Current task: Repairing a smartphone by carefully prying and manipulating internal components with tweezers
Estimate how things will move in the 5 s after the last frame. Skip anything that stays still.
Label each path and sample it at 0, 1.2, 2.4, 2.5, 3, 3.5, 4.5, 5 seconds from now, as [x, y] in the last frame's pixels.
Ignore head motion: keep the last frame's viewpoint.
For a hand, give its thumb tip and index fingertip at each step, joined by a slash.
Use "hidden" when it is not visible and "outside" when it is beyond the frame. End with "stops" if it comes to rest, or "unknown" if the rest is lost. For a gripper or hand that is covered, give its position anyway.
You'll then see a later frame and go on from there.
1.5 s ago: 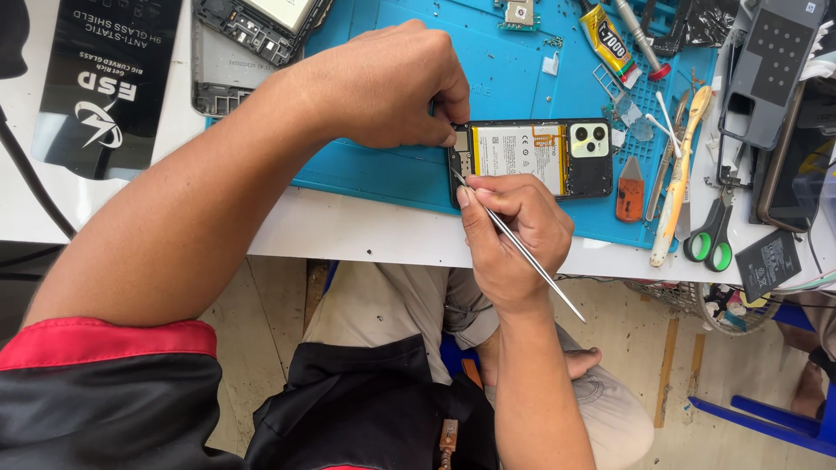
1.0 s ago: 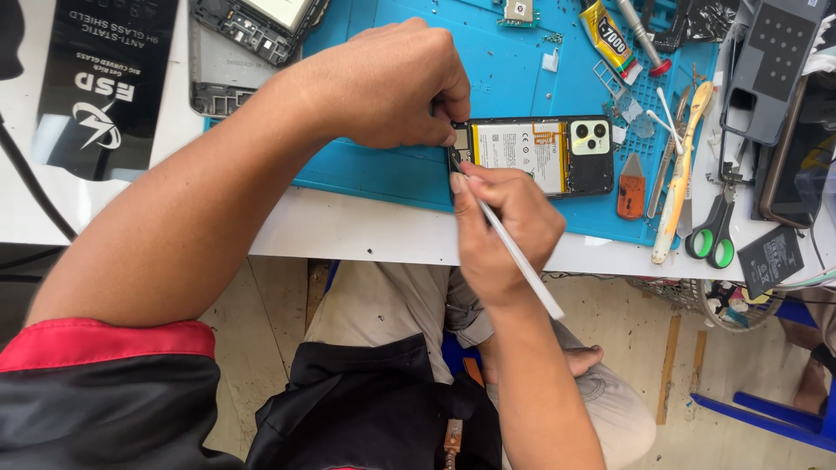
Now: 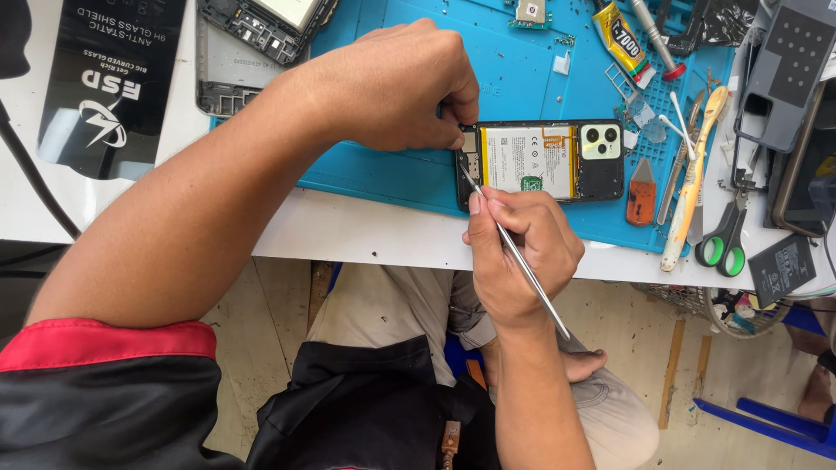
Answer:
metal tweezers: [516, 253] [503, 249] [497, 249] [518, 246] [543, 245] [540, 244] [553, 241] [553, 246]
black smartphone with exposed yellow-edged battery: [539, 163] [540, 162] [540, 162] [540, 162] [549, 162] [552, 163] [558, 162] [546, 163]
left hand: [452, 136]/[459, 130] [451, 137]/[461, 133] [422, 136]/[456, 140] [433, 142]/[457, 139] [448, 137]/[426, 153] [440, 144]/[425, 156] [444, 196]/[462, 149] [441, 111]/[418, 126]
right hand: [480, 198]/[492, 220] [468, 190]/[478, 208] [466, 184]/[475, 199] [476, 186]/[487, 198] [508, 192]/[518, 203] [507, 189]/[519, 193] [515, 191]/[529, 192] [512, 194]/[526, 195]

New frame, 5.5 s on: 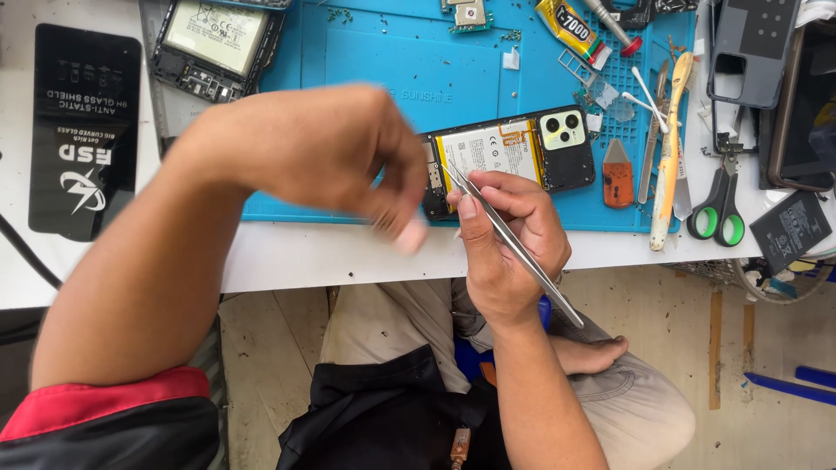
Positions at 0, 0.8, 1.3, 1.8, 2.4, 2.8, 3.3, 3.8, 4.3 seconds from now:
metal tweezers: [516, 245] [512, 250] [505, 251] [503, 251] [506, 259] [512, 270] [521, 274] [532, 276] [520, 269]
left hand: [419, 247]/[394, 224] [447, 108]/[426, 116] [445, 111]/[432, 126] [438, 109]/[421, 124] [445, 117]/[434, 118] [429, 121]/[428, 124] [453, 117]/[416, 130] [452, 122]/[431, 132] [455, 119]/[430, 127]
right hand: [471, 202]/[484, 201] [464, 206]/[477, 202] [458, 204]/[472, 199] [457, 205]/[475, 205] [467, 209]/[481, 210] [478, 219]/[488, 219] [487, 218]/[494, 220] [507, 225]/[510, 230] [492, 219]/[500, 226]

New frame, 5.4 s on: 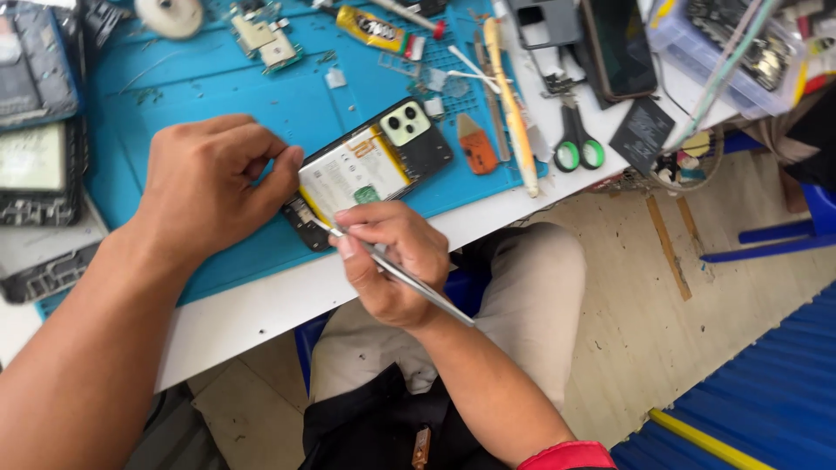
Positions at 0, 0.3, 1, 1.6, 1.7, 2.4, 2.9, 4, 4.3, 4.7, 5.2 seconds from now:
metal tweezers: [393, 270] [399, 279] [448, 291] [443, 293] [443, 292] [508, 251] [501, 218] [507, 228] [488, 237] [474, 235] [461, 237]
black smartphone with exposed yellow-edged battery: [364, 172] [362, 175] [362, 175] [362, 175] [362, 175] [363, 169] [349, 179] [329, 178] [324, 175] stops
left hand: [297, 149]/[272, 171] [279, 140]/[288, 115] [245, 145]/[278, 145] [246, 147]/[280, 151] [248, 150]/[284, 155] [359, 239]/[312, 149] [370, 248]/[314, 139] [407, 198]/[357, 126] [407, 194]/[365, 121] [406, 192]/[351, 127] [404, 194]/[352, 127]
right hand: [350, 238]/[355, 236] [362, 249]/[366, 246] [416, 266]/[425, 254] [409, 278]/[410, 275] [409, 277]/[409, 276] [528, 222]/[494, 204] [470, 192]/[484, 190] [472, 200]/[486, 205] [448, 207]/[460, 211] [437, 196]/[449, 206] [434, 196]/[442, 211]

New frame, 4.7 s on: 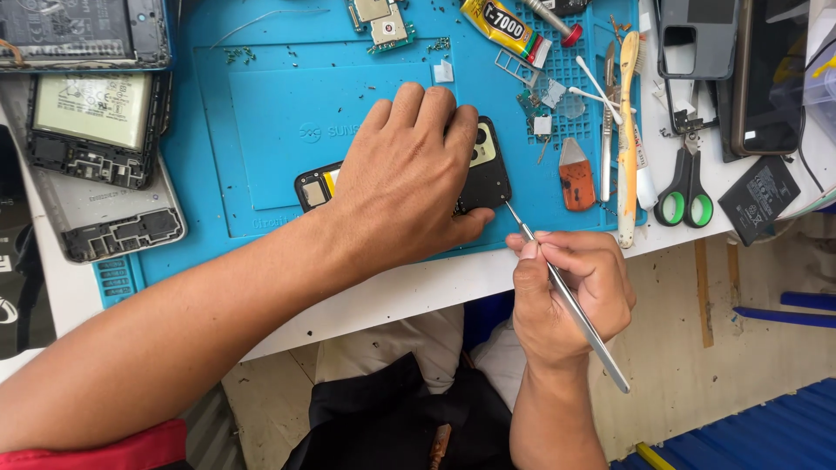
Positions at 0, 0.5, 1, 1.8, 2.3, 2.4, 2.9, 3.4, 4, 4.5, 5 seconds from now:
metal tweezers: [567, 296] [549, 292] [565, 290] [556, 279] [581, 283] [578, 287] [569, 284] [578, 275] [577, 279] [592, 286] [573, 283]
left hand: [488, 217]/[451, 136] [486, 219]/[452, 136] [487, 216]/[453, 134] [486, 217]/[451, 137] [486, 216]/[451, 131] [487, 216]/[450, 132] [485, 217]/[450, 138] [484, 217]/[451, 136] [511, 202]/[511, 168] [495, 182]/[491, 194] [502, 181]/[495, 188]
right hand: [534, 240]/[544, 254] [528, 238]/[532, 256] [541, 245]/[553, 256] [529, 223]/[539, 248] [530, 229]/[548, 233] [532, 232]/[548, 243] [528, 225]/[544, 248] [541, 223]/[558, 243] [539, 226]/[555, 240] [564, 236]/[577, 253] [540, 225]/[551, 240]

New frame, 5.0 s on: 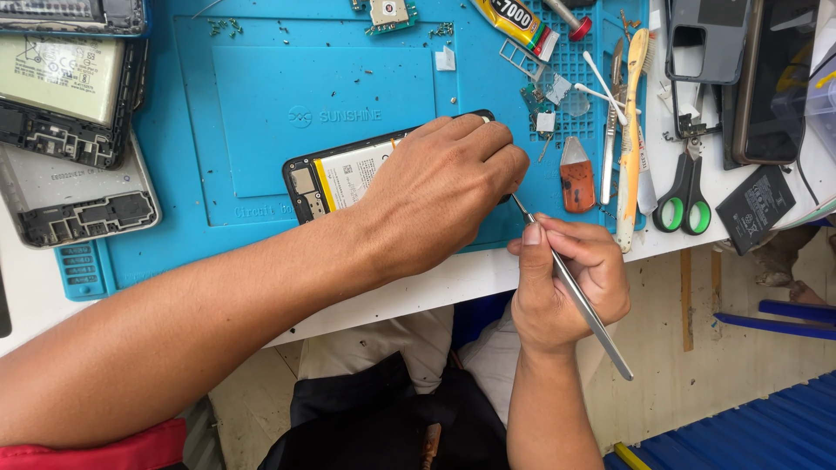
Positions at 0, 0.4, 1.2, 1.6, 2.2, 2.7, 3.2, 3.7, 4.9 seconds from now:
metal tweezers: [572, 287] [567, 287] [573, 288] [561, 291] [562, 290] [563, 288] [575, 271] [569, 279] [585, 261]
left hand: [503, 178]/[495, 185] [504, 187]/[501, 188] [493, 181]/[496, 184] [492, 182]/[498, 182] [496, 183]/[498, 180] [493, 184]/[499, 181] [473, 186]/[493, 179] [476, 186]/[494, 183] [481, 183]/[494, 188]
right hand: [540, 225]/[551, 242] [535, 224]/[545, 239] [540, 230]/[551, 248] [531, 225]/[538, 246] [533, 227]/[541, 243] [533, 226]/[544, 245] [532, 214]/[545, 232] [531, 213]/[537, 234] [530, 202]/[540, 214]

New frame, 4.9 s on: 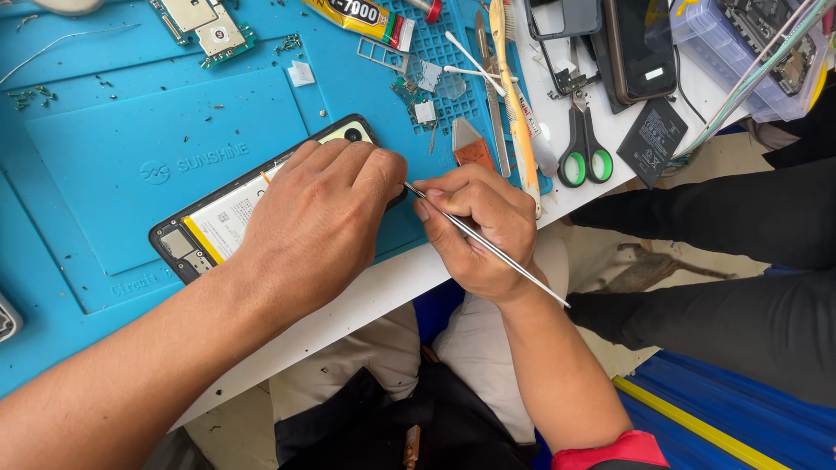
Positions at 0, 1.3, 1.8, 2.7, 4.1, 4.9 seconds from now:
left hand: [373, 191]/[385, 194] [362, 183]/[375, 181] [361, 181]/[373, 180] [374, 174]/[368, 183] [374, 167]/[366, 189] [366, 170]/[370, 174]
right hand: [421, 201]/[434, 210] [433, 209]/[453, 225] [430, 203]/[444, 215] [423, 203]/[439, 217] [427, 208]/[441, 208] [429, 201]/[443, 211]

